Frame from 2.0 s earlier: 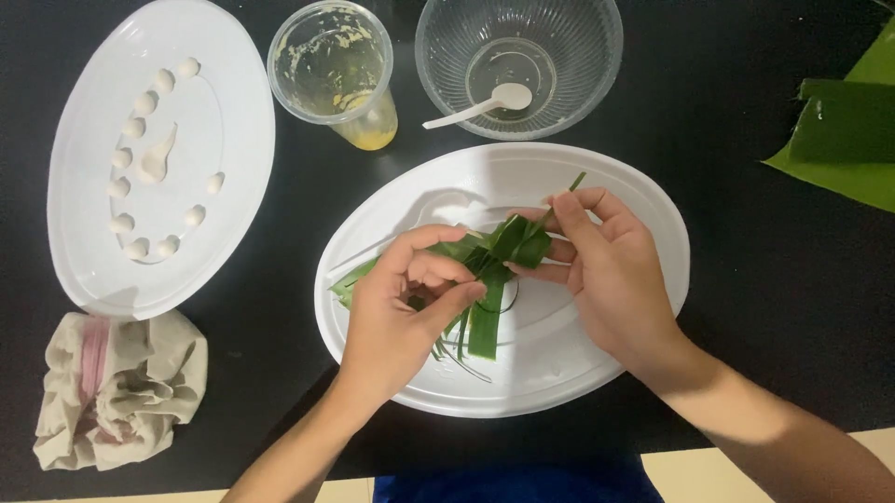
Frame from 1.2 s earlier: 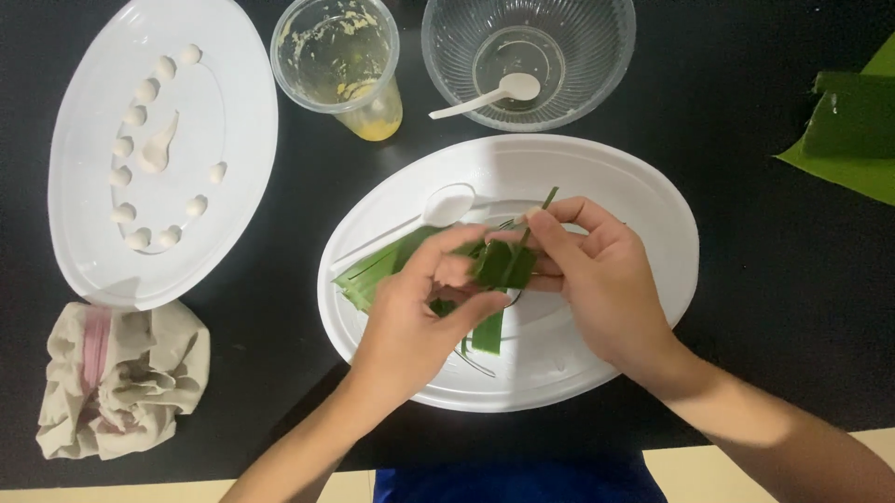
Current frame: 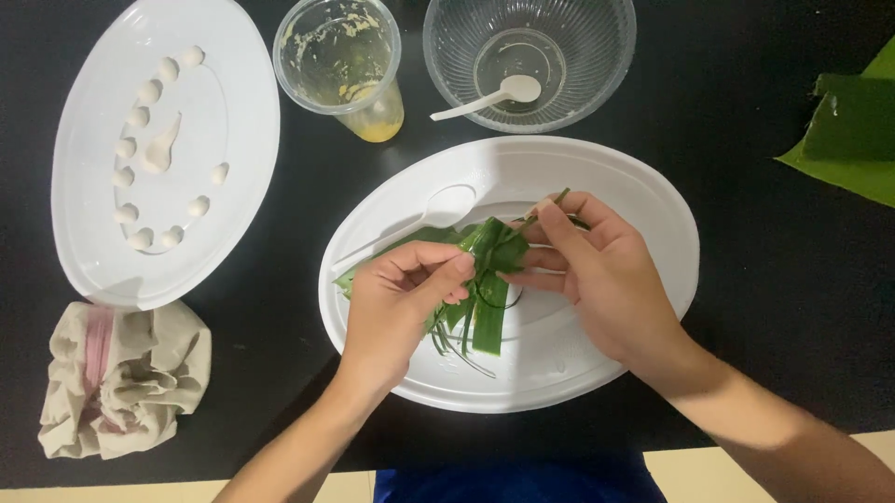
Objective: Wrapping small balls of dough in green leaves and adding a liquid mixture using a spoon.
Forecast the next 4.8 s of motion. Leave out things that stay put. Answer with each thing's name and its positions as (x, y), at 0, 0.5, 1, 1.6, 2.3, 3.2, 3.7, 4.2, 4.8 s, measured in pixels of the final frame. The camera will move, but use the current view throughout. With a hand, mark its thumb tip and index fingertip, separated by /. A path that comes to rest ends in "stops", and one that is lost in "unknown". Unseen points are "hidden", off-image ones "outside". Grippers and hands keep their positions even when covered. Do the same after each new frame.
small tied green leaf parcel: (496, 247) (496, 252) (489, 249) (498, 251) (503, 250) (497, 258) (499, 275) (543, 310) (563, 291)
left hand: (467, 261)/(472, 261) (464, 261)/(471, 256) (462, 257)/(467, 253) (468, 268)/(474, 248) (479, 272)/(459, 219) (488, 285)/(479, 234) (494, 301)/(488, 262) (533, 333)/(527, 269) (514, 311)/(537, 295)
right hand: (544, 210)/(533, 219) (540, 216)/(529, 224) (508, 256)/(494, 215) (508, 249)/(503, 239) (509, 256)/(504, 228) (495, 271)/(487, 229) (496, 299)/(493, 271) (576, 303)/(573, 303) (605, 283)/(606, 285)

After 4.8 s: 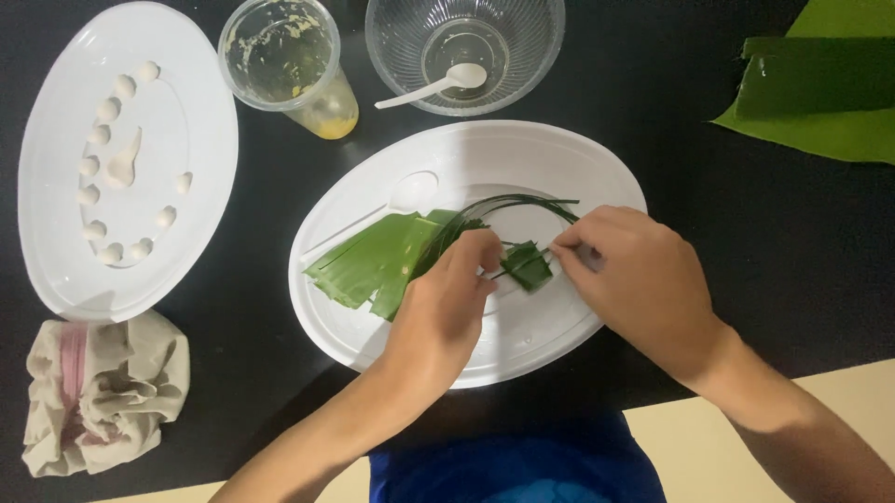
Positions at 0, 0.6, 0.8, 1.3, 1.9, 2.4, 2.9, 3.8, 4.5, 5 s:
flat rectangular green leaf strip: (352, 250) (352, 250) (352, 250) (342, 257) (355, 263) (287, 268) (484, 289) (557, 198) (555, 199) (547, 204)
white plastic spoon: (441, 85) (441, 85) (441, 85) (441, 85) (441, 85) (441, 85) (441, 85) (441, 89) (462, 54) (436, 37)
left hand: (477, 285)/(495, 266) (499, 294)/(535, 263) (484, 296)/(538, 257) (358, 264)/(344, 230) (366, 268)/(351, 249) (329, 262)/(328, 241) (445, 291)/(426, 287) (404, 123)/(384, 73) outside/(434, 16) outside
right hand: (561, 251)/(562, 253) (561, 247)/(560, 243) (561, 234)/(568, 209) (492, 222)/(491, 204) (506, 218)/(501, 201) (508, 217)/(502, 201) (556, 189)/(472, 276) (544, 187)/(515, 168) (548, 179)/(516, 169) (542, 187)/(513, 166)

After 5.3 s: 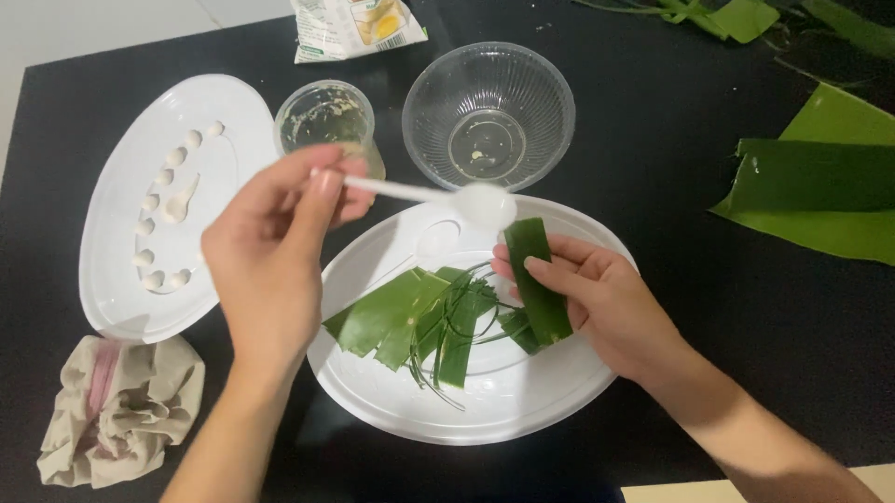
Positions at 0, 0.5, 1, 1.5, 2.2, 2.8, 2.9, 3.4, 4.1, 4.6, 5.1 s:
flat rectangular green leaf strip: (538, 281) (523, 298) (521, 309) (524, 304) (521, 304) (522, 306) (522, 300) (517, 298) (514, 303) stops
white plastic spoon: (438, 197) (413, 240) (447, 239) (422, 247) (428, 252) (442, 243) (431, 242) (417, 249) (428, 261) (438, 258) (446, 250)
left hand: (332, 177)/(341, 149) (312, 236)/(317, 219) (356, 227)/(362, 209) (330, 236)/(337, 220) (340, 237)/(344, 215) (347, 225)/(356, 207) (335, 225)/(339, 205) (325, 231)/(336, 215) (340, 242)/(347, 222) (350, 237)/(356, 219) (357, 237)/(361, 216)
right hand: (534, 265)/(508, 238) (516, 286)/(493, 257) (512, 293)/(489, 265) (517, 296)/(495, 262) (512, 303)/(490, 258) (513, 306)/(491, 258) (515, 304)/(496, 253) (514, 303)/(490, 252) (512, 307)/(488, 256) stops

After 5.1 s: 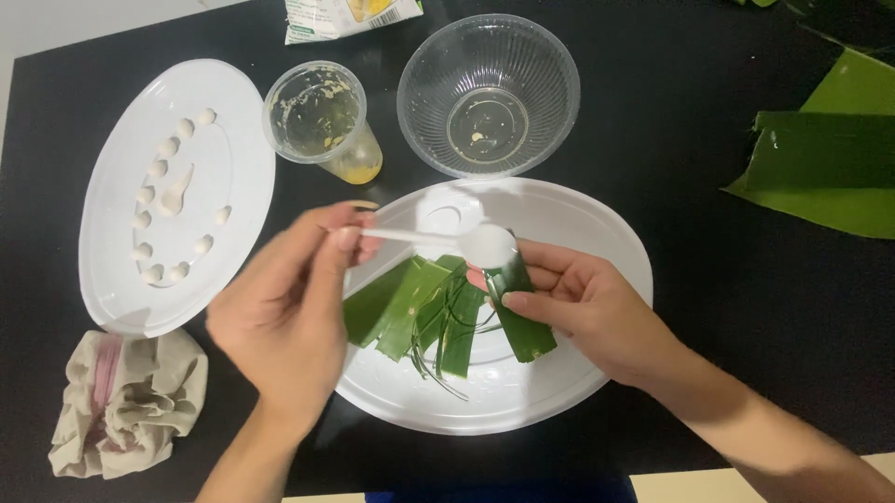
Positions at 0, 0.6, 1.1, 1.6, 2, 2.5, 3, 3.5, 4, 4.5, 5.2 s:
white plastic spoon: (442, 240) (439, 259) (426, 245) (429, 256) (455, 250) (439, 247) (435, 259) (453, 255) (457, 258) (444, 258) (394, 249)
left hand: (347, 228)/(352, 207) (346, 241)/(351, 220) (339, 239)/(342, 216) (340, 238)/(350, 220) (368, 233)/(380, 219) (352, 228)/(362, 212) (352, 230)/(368, 216) (374, 217)/(391, 208) (388, 232)/(396, 214) (369, 234)/(376, 212) (283, 237)/(272, 208)

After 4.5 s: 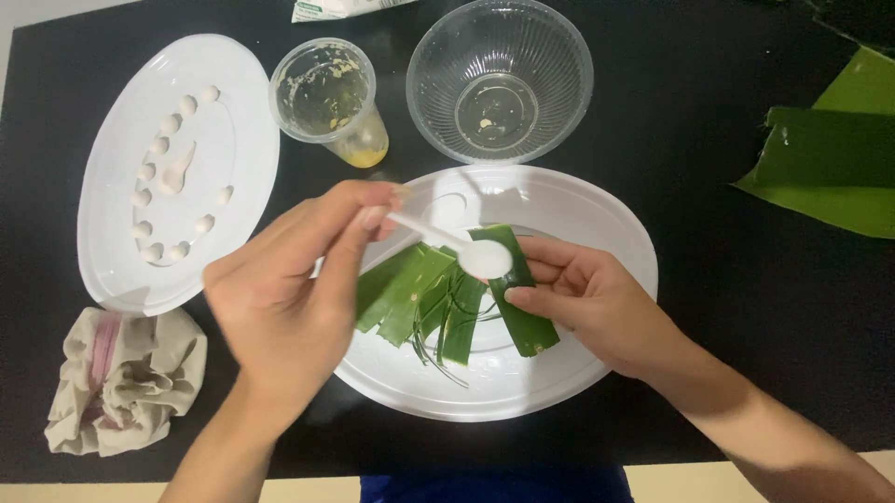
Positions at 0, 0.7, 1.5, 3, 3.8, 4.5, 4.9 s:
flat rectangular green leaf strip: (519, 291) (518, 290) (517, 294) (519, 295) (539, 253) (533, 264) (530, 270)
white plastic spoon: (452, 242) (401, 231) (412, 240) (453, 250) (462, 133) (458, 143) (458, 143)
left hand: (378, 213)/(386, 191) (290, 213)/(279, 184) (302, 231)/(307, 215) (359, 252)/(368, 238) (419, 146)/(426, 128) (93, 91)/(93, 80) (190, 211)/(195, 176)
right hand: (513, 298)/(487, 240) (514, 296)/(491, 236) (513, 298)/(486, 247) (513, 299)/(488, 251) (538, 269)/(515, 205) (537, 268)/(504, 223) (528, 273)/(503, 227)

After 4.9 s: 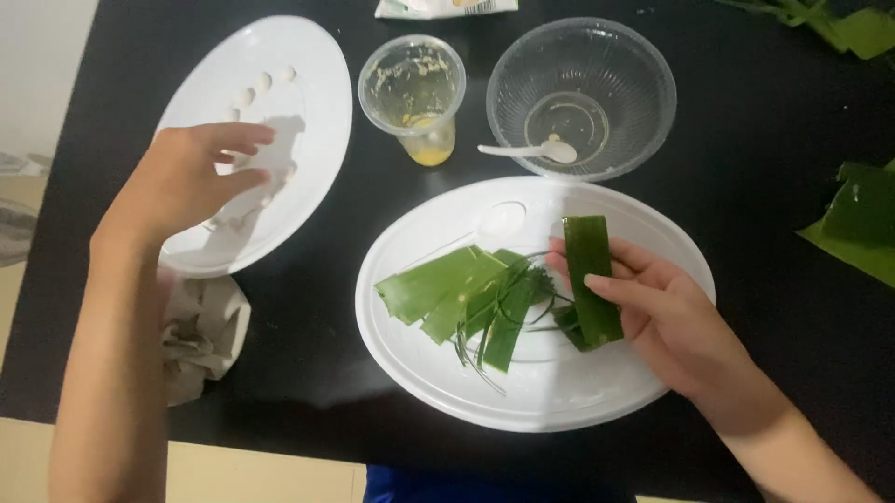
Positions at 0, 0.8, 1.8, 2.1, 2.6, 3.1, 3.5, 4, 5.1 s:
flat rectangular green leaf strip: (593, 281) (579, 291) (565, 314) (568, 315) (583, 318) (589, 317) (589, 319) (572, 325) (573, 331)
small white dough ball: (288, 170) (283, 164) (552, 267) (561, 273) (570, 284) (576, 283) (570, 285) (554, 296) (562, 303)
left hand: (266, 177)/(274, 145) (276, 182)/(296, 154) (551, 277)/(553, 263) (549, 282)/(559, 273) (559, 288)/(566, 282) (564, 294)/(566, 290) (551, 289)/(550, 246) (544, 277)/(540, 250) (548, 290)/(541, 261)
right hand: (594, 283)/(568, 236) (580, 298)/(555, 244) (562, 311)/(537, 261) (565, 303)/(539, 266) (567, 287)/(542, 271) (569, 288)/(552, 274) (568, 284)/(549, 273) (537, 305)/(533, 285) (534, 310)/(533, 298)

